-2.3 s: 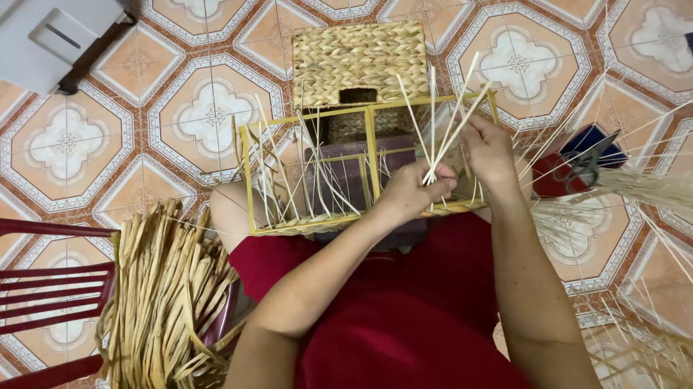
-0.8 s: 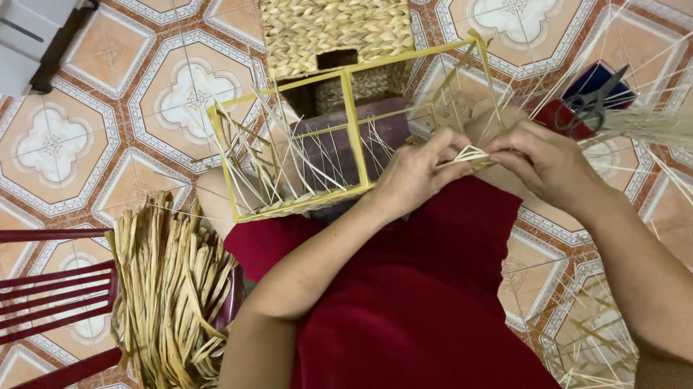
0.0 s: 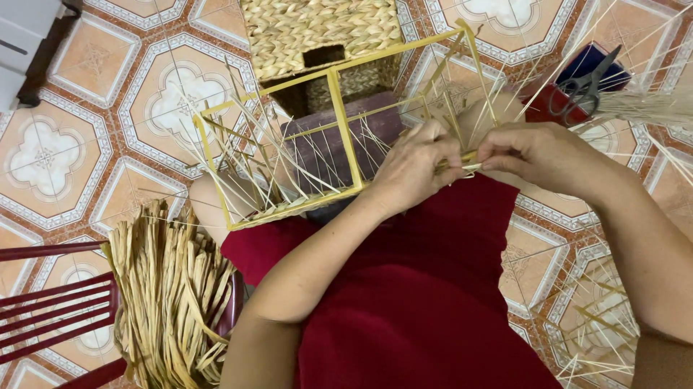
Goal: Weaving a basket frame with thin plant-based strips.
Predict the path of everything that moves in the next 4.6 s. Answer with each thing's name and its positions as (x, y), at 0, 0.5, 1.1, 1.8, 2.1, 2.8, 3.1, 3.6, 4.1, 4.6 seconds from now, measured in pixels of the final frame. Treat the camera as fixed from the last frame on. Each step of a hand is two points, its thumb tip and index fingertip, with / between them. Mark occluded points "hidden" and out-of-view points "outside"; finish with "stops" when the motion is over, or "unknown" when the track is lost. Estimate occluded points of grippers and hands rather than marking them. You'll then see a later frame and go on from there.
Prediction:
left hand: (458, 177)/(454, 166) (459, 162)/(448, 158) (460, 135)/(450, 140) (459, 88)/(462, 101) (432, 99)/(431, 58) (384, 176)/(373, 163) (407, 173)/(397, 165) (415, 178)/(404, 159) (376, 209)/(369, 187) (342, 202)/(332, 195)
right hand: (483, 168)/(480, 158) (486, 159)/(516, 149) (492, 149)/(486, 168) (494, 169)/(484, 170) (501, 165)/(490, 162) (500, 138)/(499, 133) (477, 153)/(487, 122) (466, 149)/(471, 125) (573, 136)/(571, 142) (451, 193)/(447, 192)

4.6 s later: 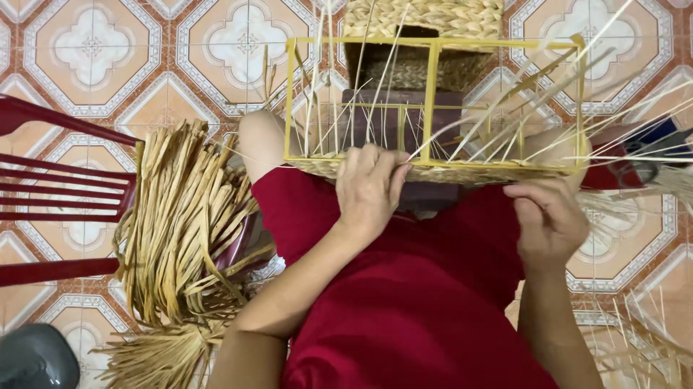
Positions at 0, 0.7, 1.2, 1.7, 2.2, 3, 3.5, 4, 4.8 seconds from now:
yellow wire basket frame, partly woven: (431, 110) (443, 103) (442, 100) (439, 103) (445, 102) (430, 98) (436, 97) stops
left hand: (410, 166)/(405, 154) (319, 166)/(309, 141) (322, 165)/(328, 154) (329, 170)/(336, 158) (331, 169)/(338, 157) (218, 181)/(215, 171) (180, 179)/(168, 179) (155, 176)/(154, 179) (168, 164)/(159, 165)
right hand: (521, 194)/(515, 193) (449, 165)/(480, 141) (372, 188)/(367, 167) (362, 167)/(361, 159) (399, 166)/(416, 131) (418, 175)/(421, 144) (462, 185)/(454, 177) (444, 186)/(438, 181) (408, 188)/(400, 181)

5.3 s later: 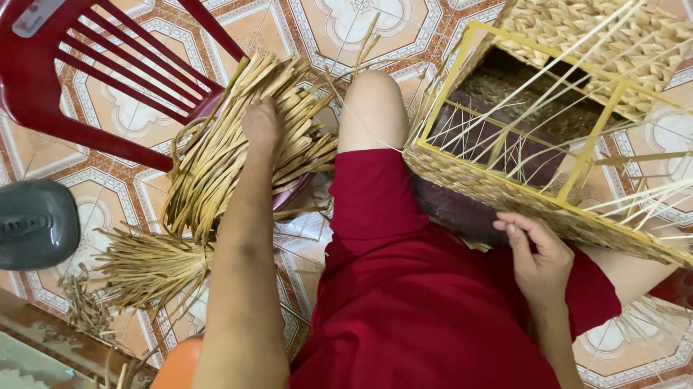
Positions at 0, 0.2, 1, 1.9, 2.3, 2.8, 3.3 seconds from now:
long flat dried plant strip: hidden hidden (422, 153) (495, 199) (496, 195) (488, 204) (475, 208)
left hand: (277, 111)/(273, 111) (281, 103)/(273, 98) (565, 230)/(639, 201) (654, 264)/(677, 250) (648, 255)/(656, 245) (634, 269)/(630, 258) (622, 235)/(631, 224)
right hand: (511, 222)/(506, 213) (512, 222)/(506, 211) (537, 243)/(544, 212) (638, 250)/(667, 244) (637, 250)/(664, 240) (646, 251)/(654, 249) (646, 246)/(653, 240)

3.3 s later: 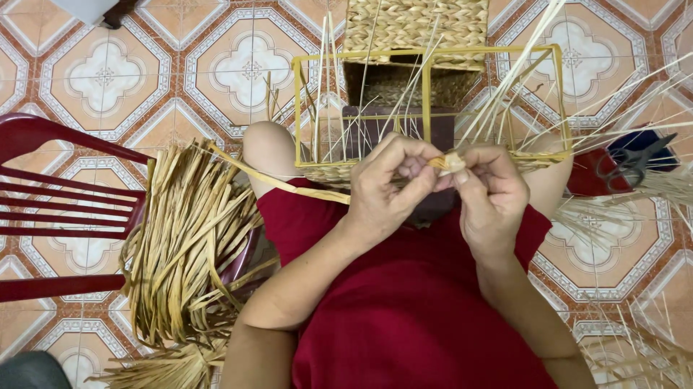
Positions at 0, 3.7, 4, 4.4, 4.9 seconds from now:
long flat dried plant strip: (325, 196) hidden (525, 267) (431, 217) (414, 215)
left hand: (431, 165)/(430, 155) (134, 273)/(120, 287) (251, 207)/(255, 197) (288, 159)/(293, 156) (304, 172)/(316, 166)

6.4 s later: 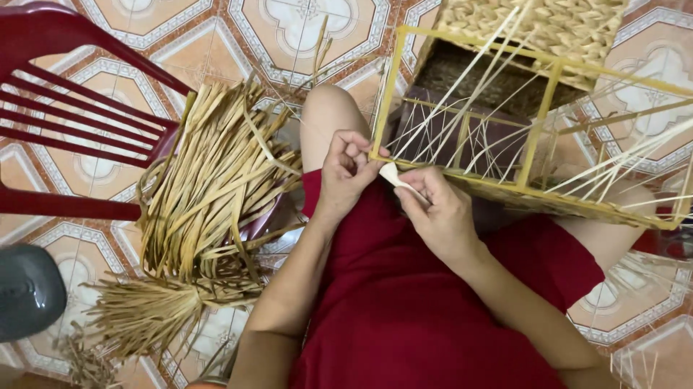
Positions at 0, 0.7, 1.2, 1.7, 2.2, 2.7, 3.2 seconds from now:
long flat dried plant strip: (409, 189) (412, 188) (410, 189) (407, 189) (399, 179) (390, 179) (457, 221)
left hand: (379, 160)/(364, 140) (382, 165)/(387, 156) (369, 163)/(383, 151) (381, 153)/(396, 151) (367, 134)/(372, 140) (362, 155)/(363, 142) (373, 147)/(362, 139)
right hand: (399, 188)/(406, 178) (399, 184)/(403, 174) (398, 180)/(410, 178) (395, 171)/(407, 178) (397, 182)/(407, 174) (395, 186)/(400, 170) (481, 215)/(485, 196)

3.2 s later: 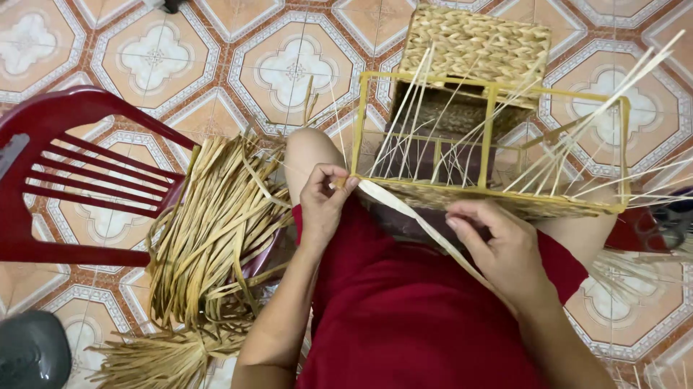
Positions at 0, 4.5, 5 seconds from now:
yellow wire basket frame, partly woven: (487, 143) (494, 152) (503, 148)
long flat dried plant strip: (439, 238) (462, 263) (469, 263)

